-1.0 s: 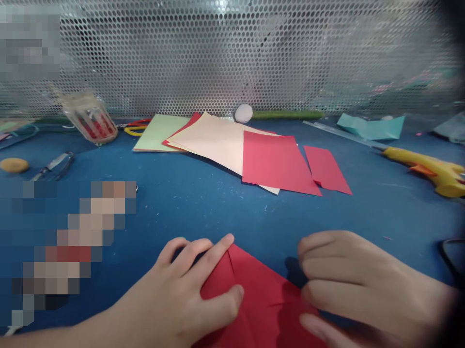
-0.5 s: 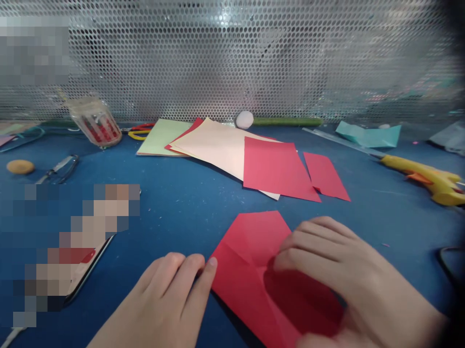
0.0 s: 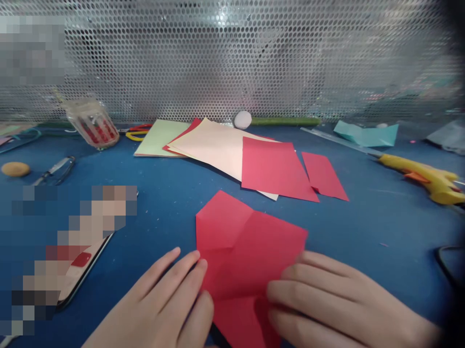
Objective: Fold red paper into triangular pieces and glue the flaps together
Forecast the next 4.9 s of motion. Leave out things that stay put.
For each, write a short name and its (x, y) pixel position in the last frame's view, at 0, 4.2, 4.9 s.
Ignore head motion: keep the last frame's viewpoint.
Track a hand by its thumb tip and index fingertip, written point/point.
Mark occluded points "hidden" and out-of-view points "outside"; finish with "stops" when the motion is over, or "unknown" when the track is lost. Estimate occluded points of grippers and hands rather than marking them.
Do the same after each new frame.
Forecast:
creased red paper sheet: (243, 263) (226, 235) (225, 225)
left hand: (211, 326)/(206, 299) (205, 316)/(225, 292) (224, 320)/(231, 286)
right hand: (297, 315)/(273, 325) (259, 252)/(271, 276) (262, 241)/(272, 258)

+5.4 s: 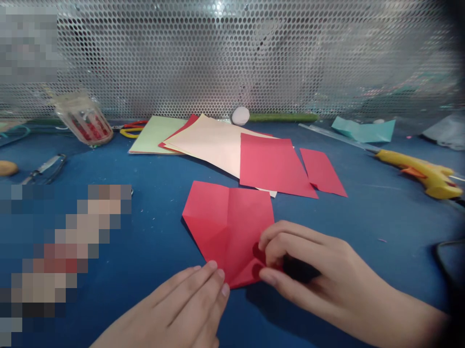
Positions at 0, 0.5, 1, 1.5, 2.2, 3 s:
left hand: (224, 317)/(229, 276) (203, 314)/(223, 300) (209, 311)/(228, 299) (201, 317)/(229, 302) (207, 312)/(226, 299) (227, 317)/(240, 287)
right hand: (258, 261)/(272, 278) (260, 280)/(235, 287) (262, 263)/(238, 276) (261, 259)/(239, 281) (260, 266)/(241, 290) (262, 258)/(254, 278)

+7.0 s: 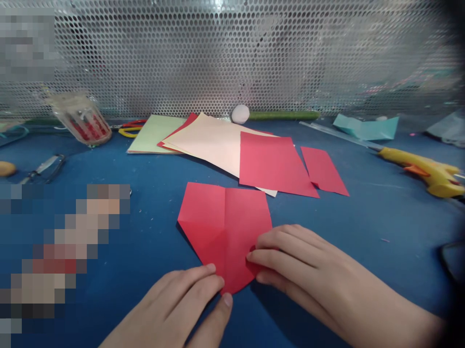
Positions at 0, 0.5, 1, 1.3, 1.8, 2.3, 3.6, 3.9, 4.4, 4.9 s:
left hand: (201, 306)/(227, 298) (209, 309)/(227, 286) (211, 315)/(226, 301) (207, 316)/(225, 303) (214, 310)/(231, 297) (211, 316)/(228, 300) (220, 327)/(226, 312) (222, 322)/(223, 325) (218, 335)/(221, 328) (215, 328)/(223, 322)
right hand: (261, 267)/(248, 268) (255, 284)/(242, 277) (262, 264)/(251, 279) (264, 262)/(247, 280) (264, 261)/(247, 280) (267, 260)/(246, 277) (287, 260)/(256, 283) (270, 274)/(249, 282) unknown

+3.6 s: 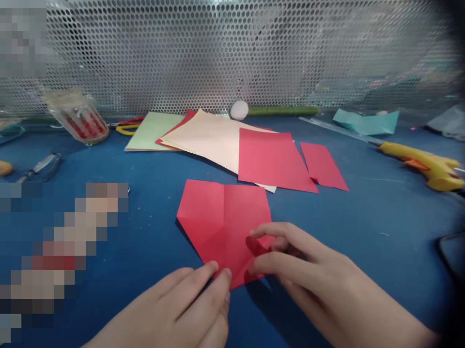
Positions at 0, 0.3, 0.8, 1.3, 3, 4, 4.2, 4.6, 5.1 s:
creased red paper sheet: (225, 231) (226, 231) (229, 232) (229, 232) (257, 304) (252, 306) (252, 307) (248, 308) (252, 312)
left hand: (219, 322)/(225, 307) (221, 316)/(223, 320) (218, 329)/(221, 322) (214, 322)/(223, 316) (209, 315)/(233, 292) (204, 309)/(225, 290) (196, 312)/(225, 285) (209, 308)/(220, 294) (224, 312)/(224, 287)
right hand: (285, 255)/(255, 278) (269, 268)/(248, 277) unknown

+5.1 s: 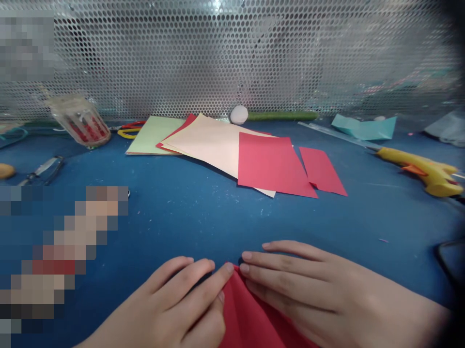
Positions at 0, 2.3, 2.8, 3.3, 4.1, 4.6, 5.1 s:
creased red paper sheet: (251, 319) (242, 321) (242, 322) (257, 321) stops
right hand: (274, 312)/(240, 291) (272, 305)/(238, 293) (271, 305)/(235, 291) (277, 304)/(239, 291) (278, 288)/(258, 292) (271, 289)/(268, 311) (284, 293)/(260, 295)

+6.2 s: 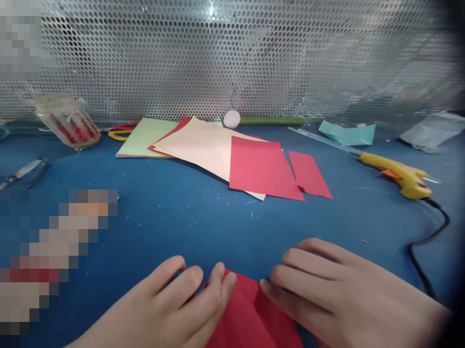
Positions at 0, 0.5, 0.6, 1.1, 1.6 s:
creased red paper sheet: (247, 319) (236, 311) (234, 310) (238, 315) (247, 313)
left hand: (210, 306)/(228, 285) (199, 298)/(210, 285) (197, 295)/(209, 282) (204, 299)/(221, 277) (207, 305)/(227, 282)
right hand: (280, 284)/(269, 310) (267, 287)/(266, 288) (271, 285)/(264, 299) (259, 293)/(227, 284) (271, 308)/(294, 338)

